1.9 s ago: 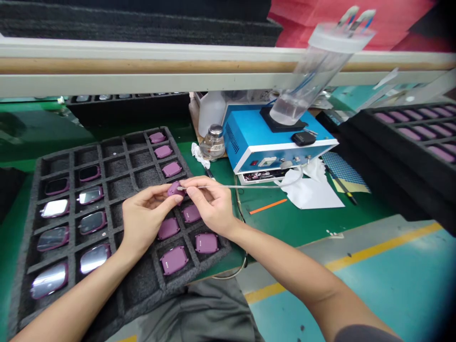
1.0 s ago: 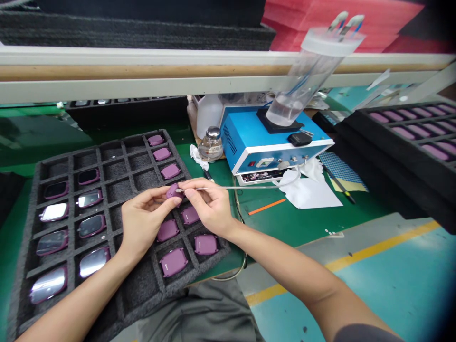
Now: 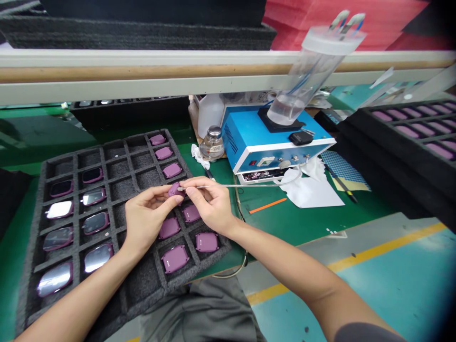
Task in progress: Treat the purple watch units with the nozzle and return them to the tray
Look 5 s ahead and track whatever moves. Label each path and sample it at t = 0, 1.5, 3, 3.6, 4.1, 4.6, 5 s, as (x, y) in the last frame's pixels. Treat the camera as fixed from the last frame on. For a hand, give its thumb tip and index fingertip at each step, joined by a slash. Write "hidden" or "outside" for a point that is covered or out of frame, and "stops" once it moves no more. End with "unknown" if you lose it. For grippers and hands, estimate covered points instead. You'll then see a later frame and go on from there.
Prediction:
metal nozzle with clear hose: (190, 188) (196, 195) (192, 188) (194, 184) stops
purple watch unit: (175, 190) (157, 210) stops
purple watch unit: (98, 257) (116, 241) (169, 194) (175, 187) stops
left hand: (184, 196)/(175, 187) (124, 235)/(128, 222) (180, 198)/(170, 193) (181, 198)/(167, 191) stops
right hand: (188, 189)/(182, 189) (202, 189)/(202, 185) (196, 188)/(192, 186) (194, 184)/(190, 182) stops

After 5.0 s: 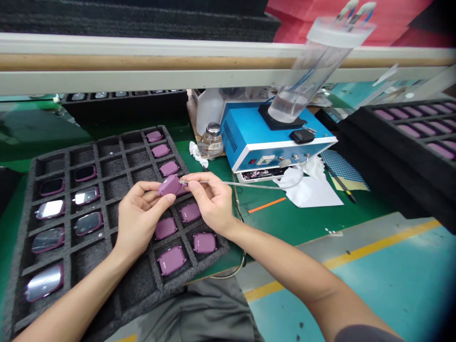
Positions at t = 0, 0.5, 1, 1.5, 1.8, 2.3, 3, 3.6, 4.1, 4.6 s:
metal nozzle with clear hose: (190, 182) (190, 182) (190, 183) (190, 182) (190, 182) (191, 182) (188, 193) (188, 195) (187, 187) (185, 190)
purple watch unit: (171, 186) (171, 186) (171, 186) (171, 186) (171, 186) (171, 186) (152, 186) (146, 180) stops
purple watch unit: (88, 223) (88, 223) (88, 223) (88, 223) (88, 223) (88, 223) (87, 224) (86, 225) (170, 195) (169, 195)
left hand: (178, 196)/(164, 189) (178, 196)/(163, 189) (179, 195)/(163, 189) (177, 195)/(163, 188) (177, 195)/(163, 188) (178, 195)/(164, 189) (142, 183)/(146, 179) (99, 223)/(109, 206) (181, 197)/(173, 187) (184, 199)/(176, 189)
right hand: (191, 183)/(186, 181) (191, 183)/(186, 181) (190, 183)/(186, 181) (190, 183)/(185, 180) (190, 183)/(186, 180) (189, 184)/(185, 181) (192, 192)/(188, 190) (191, 193)/(189, 191) (192, 189)/(187, 186) (190, 192)/(184, 189)

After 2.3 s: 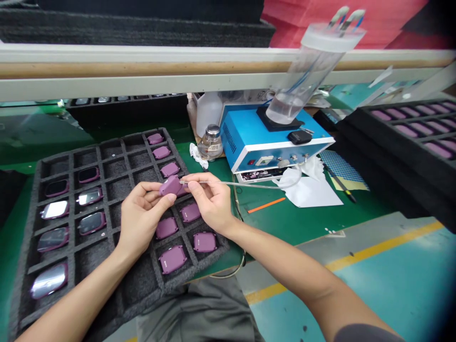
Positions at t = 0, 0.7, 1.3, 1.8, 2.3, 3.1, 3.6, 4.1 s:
metal nozzle with clear hose: (191, 182) (188, 193) (188, 195) (187, 187) (185, 190) (185, 187) stops
purple watch unit: (172, 186) (153, 187) (148, 183) stops
purple watch unit: (92, 223) (87, 226) (84, 229) (169, 195) (168, 195) (171, 189) stops
left hand: (178, 195)/(165, 189) (144, 184)/(147, 180) (102, 222)/(112, 207) (181, 197)/(174, 187) (184, 199)/(176, 189) (183, 197)/(175, 185) stops
right hand: (189, 184)/(185, 181) (191, 192)/(188, 190) (191, 193)/(189, 191) (191, 189)/(187, 186) (190, 192)/(184, 189) stops

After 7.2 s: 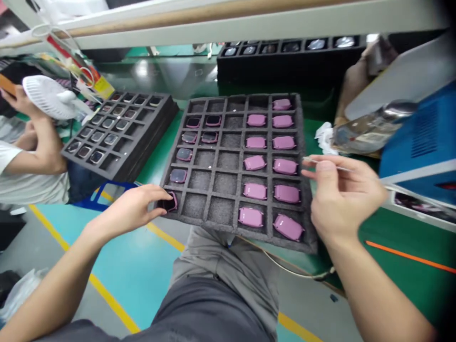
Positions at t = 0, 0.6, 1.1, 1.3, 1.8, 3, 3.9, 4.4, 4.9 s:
metal nozzle with clear hose: (315, 161) (311, 164) (326, 152) (327, 148) (319, 151) (326, 146) stops
purple watch unit: (167, 201) (172, 201) (286, 142) (309, 145) (305, 146) (311, 142) (307, 144) (304, 145) (303, 145)
left hand: (168, 205)/(172, 198) (172, 203)/(175, 195) (281, 147)/(281, 136) (306, 156)/(299, 144) (306, 161)/(304, 147) (308, 157)/(303, 143) (307, 157)/(303, 143) (304, 157)/(299, 144) (306, 157)/(299, 144)
right hand: (320, 162)/(312, 160) (319, 163)/(311, 163) (333, 154)/(324, 151) (331, 152)/(324, 148) (324, 155)/(317, 150) (328, 149)/(320, 148) stops

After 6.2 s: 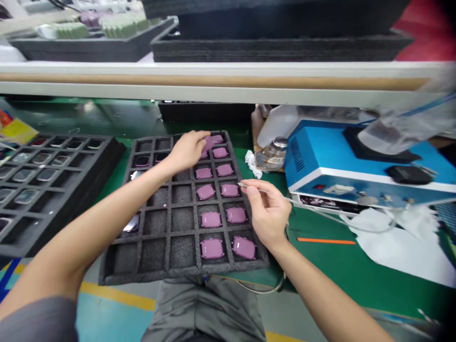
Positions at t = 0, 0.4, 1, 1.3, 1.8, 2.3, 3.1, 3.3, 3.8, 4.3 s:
purple watch unit: hidden hidden (194, 168) (238, 183) (237, 182) (237, 183) (236, 184) (235, 184) (239, 180) (239, 181)

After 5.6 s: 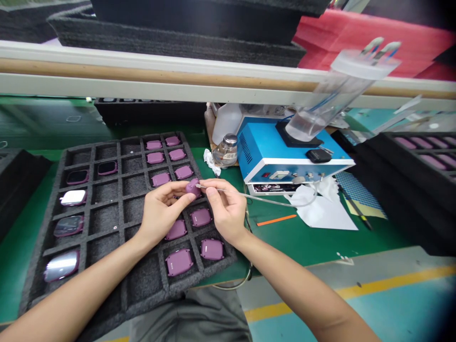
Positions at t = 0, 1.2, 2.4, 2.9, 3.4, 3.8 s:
purple watch unit: (193, 188) (134, 290) (145, 281) stops
purple watch unit: (107, 168) (107, 168) (187, 193) stops
left hand: (197, 196)/(192, 186) (141, 272)/(158, 263) (193, 195)/(187, 187) (192, 196)/(182, 191) (193, 198)/(183, 192) (194, 198)/(183, 192)

